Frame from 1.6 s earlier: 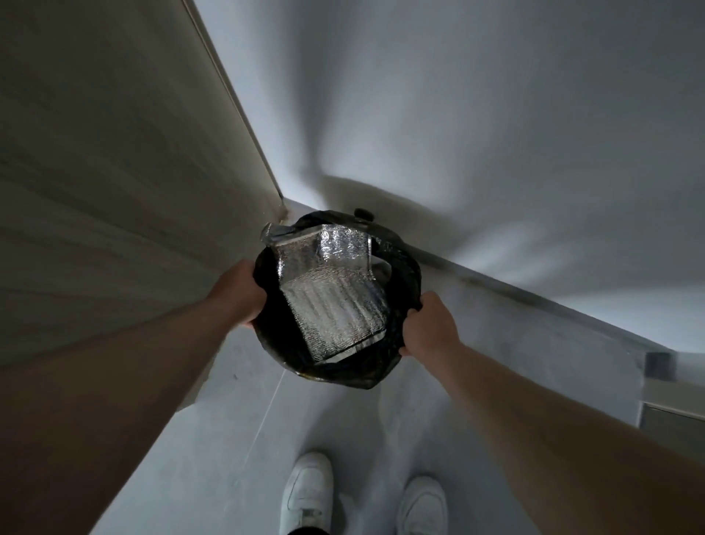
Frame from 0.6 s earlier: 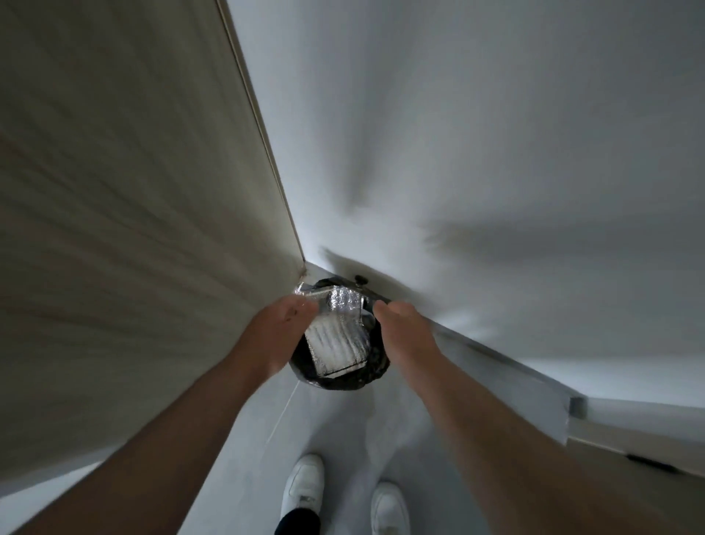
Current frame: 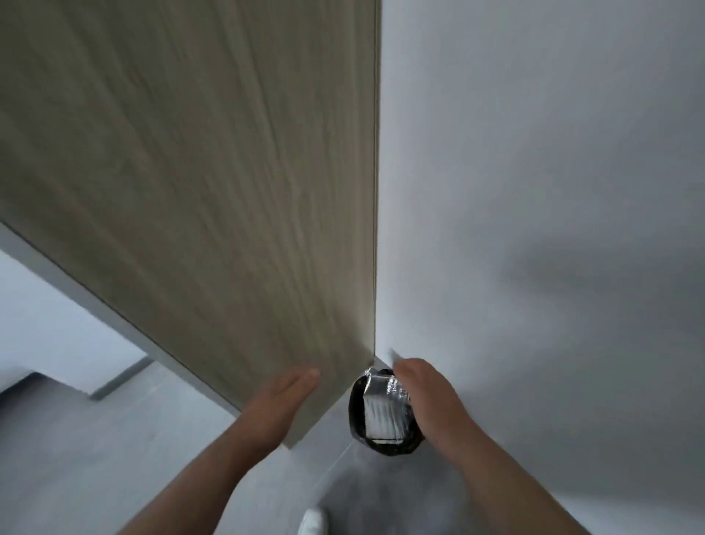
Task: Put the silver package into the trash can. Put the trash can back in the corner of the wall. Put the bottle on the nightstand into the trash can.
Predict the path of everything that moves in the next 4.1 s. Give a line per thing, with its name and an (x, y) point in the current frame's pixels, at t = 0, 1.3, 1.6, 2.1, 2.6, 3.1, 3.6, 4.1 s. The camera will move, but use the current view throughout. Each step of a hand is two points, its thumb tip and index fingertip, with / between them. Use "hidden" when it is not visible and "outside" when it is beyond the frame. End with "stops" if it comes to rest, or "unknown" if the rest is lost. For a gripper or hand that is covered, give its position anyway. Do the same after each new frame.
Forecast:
right hand: (396, 364)/(390, 380) outside outside outside outside outside outside outside

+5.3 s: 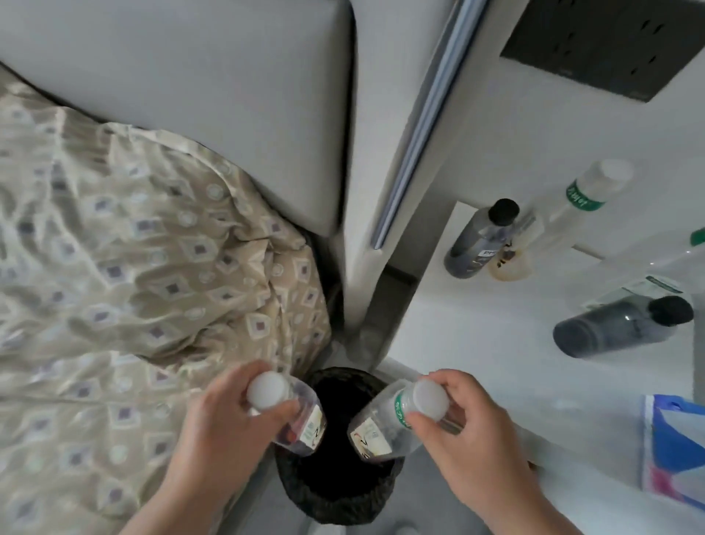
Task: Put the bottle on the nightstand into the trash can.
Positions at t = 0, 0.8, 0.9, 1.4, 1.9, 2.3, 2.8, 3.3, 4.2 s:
white-capped bottle with reddish drink: (291, 413) hidden hidden hidden hidden (317, 410) stops
clear bottle with white cap and green neck band: (393, 420) (356, 416) (357, 414) (366, 412) stops
dark bottle with black cap and white lettering: (480, 239) (480, 239) (480, 239) (480, 239) (480, 239) (476, 244) (447, 265) (308, 435) hidden
dark bottle with black cap: (617, 328) (617, 328) (617, 328) (617, 328) (617, 328) (609, 323) (606, 326) (387, 435) hidden
left hand: (297, 408)/(284, 382) (312, 409)/(315, 396) (307, 408)/(314, 398) (346, 396)/(340, 376) (550, 225)/(481, 183) (526, 241)/(505, 226) (493, 256)/(483, 242) (312, 418)/(305, 412) (306, 442)/(308, 443)
right hand: (402, 427)/(416, 392) (350, 410)/(350, 405) (352, 409)/(352, 398) (355, 415)/(352, 395) outside (661, 320)/(689, 319) (674, 324)/(684, 315) (396, 441)/(396, 434) (348, 444)/(352, 441)

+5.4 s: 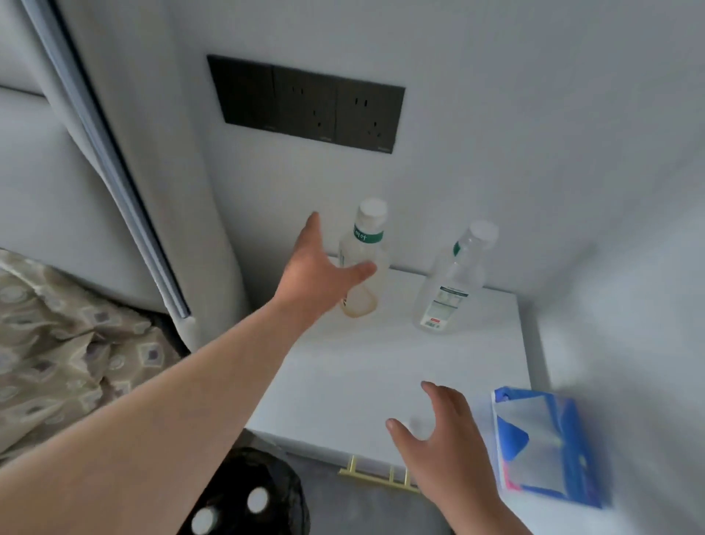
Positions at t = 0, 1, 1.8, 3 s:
clear green-banded bottle with yellowish residue: (362, 259) (176, 510) (227, 525) (226, 495)
left hand: (374, 262)/(315, 209) (154, 498)/(130, 486) (197, 516)/(172, 495) (345, 431)/(302, 366)
right hand: (394, 419)/(418, 380) outside outside (464, 366)/(459, 356)

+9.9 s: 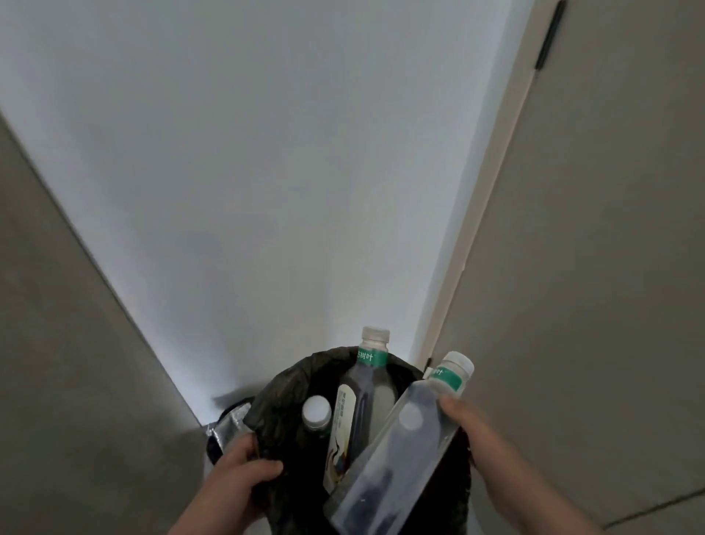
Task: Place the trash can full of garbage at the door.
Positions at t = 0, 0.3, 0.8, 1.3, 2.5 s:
white trash can with black liner: (358, 447) (354, 373) (342, 360) (342, 394) (333, 406)
left hand: (280, 484)/(293, 437) (307, 392)/(302, 376) (309, 383)/(309, 373) (313, 406)/(313, 401) (306, 417)/(307, 412)
right hand: (437, 396)/(424, 407) (404, 331)/(397, 340) (368, 337)/(366, 343) (360, 379)/(361, 382) (348, 390)/(351, 392)

